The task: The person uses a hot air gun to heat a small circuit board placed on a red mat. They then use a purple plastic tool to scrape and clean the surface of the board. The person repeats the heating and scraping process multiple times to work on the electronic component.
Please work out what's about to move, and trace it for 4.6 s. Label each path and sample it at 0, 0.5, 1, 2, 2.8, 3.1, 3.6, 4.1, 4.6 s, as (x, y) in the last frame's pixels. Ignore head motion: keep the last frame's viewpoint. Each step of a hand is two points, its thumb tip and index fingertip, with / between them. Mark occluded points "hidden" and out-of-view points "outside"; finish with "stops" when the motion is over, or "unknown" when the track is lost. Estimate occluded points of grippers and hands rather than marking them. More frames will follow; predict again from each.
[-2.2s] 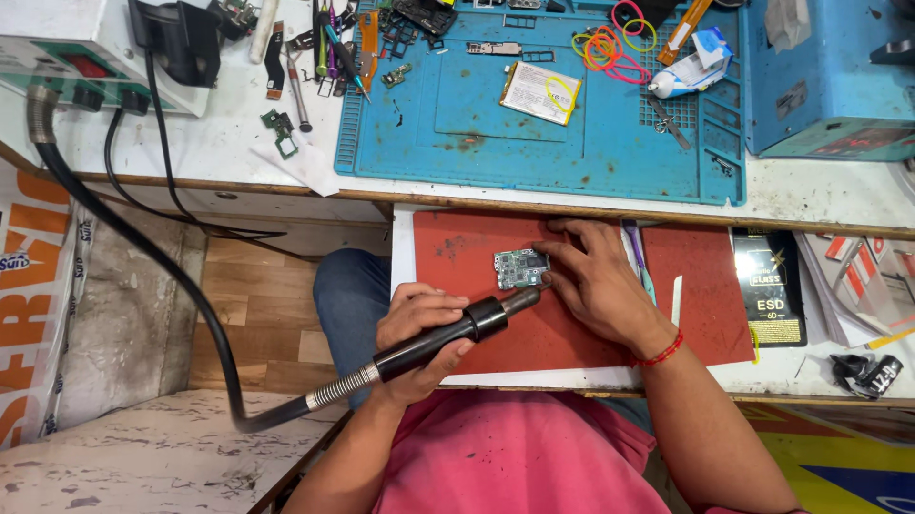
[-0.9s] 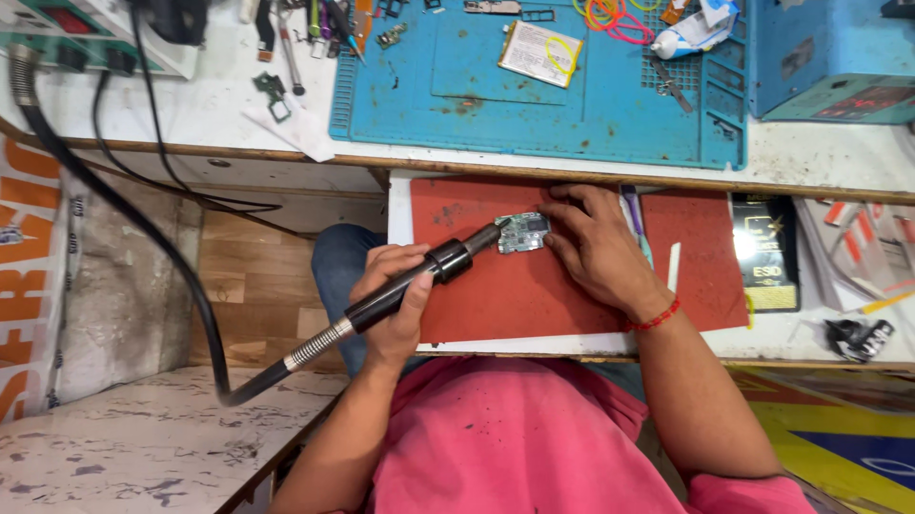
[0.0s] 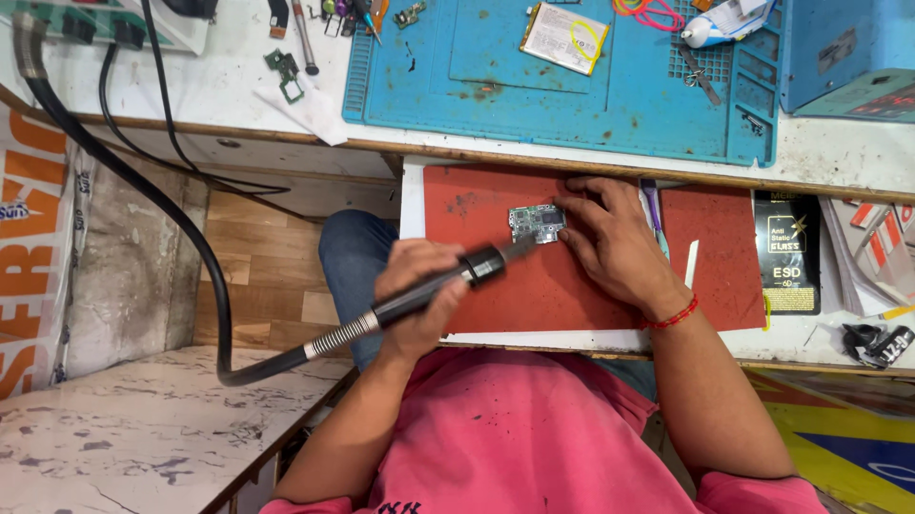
black hot air gun: (436, 287) (432, 274) (437, 264) (436, 277) (434, 270) (424, 260) (431, 260) (446, 286) (419, 274)
left hand: (460, 278)/(449, 257) (461, 266)/(447, 243) (469, 271)/(456, 246) (459, 270)/(447, 251) (452, 261)/(442, 242) (450, 262)/(440, 244) (463, 266)/(451, 246) (470, 276)/(461, 258) (438, 260)/(429, 248)

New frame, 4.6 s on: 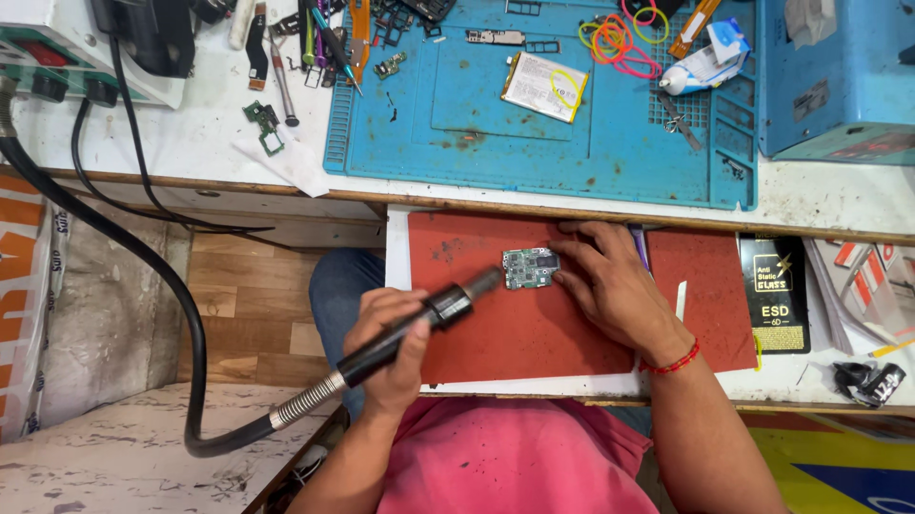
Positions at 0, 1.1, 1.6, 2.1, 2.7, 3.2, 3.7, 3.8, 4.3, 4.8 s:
black hot air gun: (409, 333) (419, 326) (417, 331) (422, 348) (422, 334) (419, 322) (412, 323) (426, 336) (407, 323) (430, 326)
left hand: (428, 319)/(419, 304) (447, 324)/(430, 304) (442, 319)/(427, 303) (441, 330)/(430, 314) (449, 334)/(441, 314) (450, 323)/(436, 304) (439, 317)/(428, 303) (450, 326)/(437, 308) (432, 317)/(422, 303) (459, 331)/(444, 309)

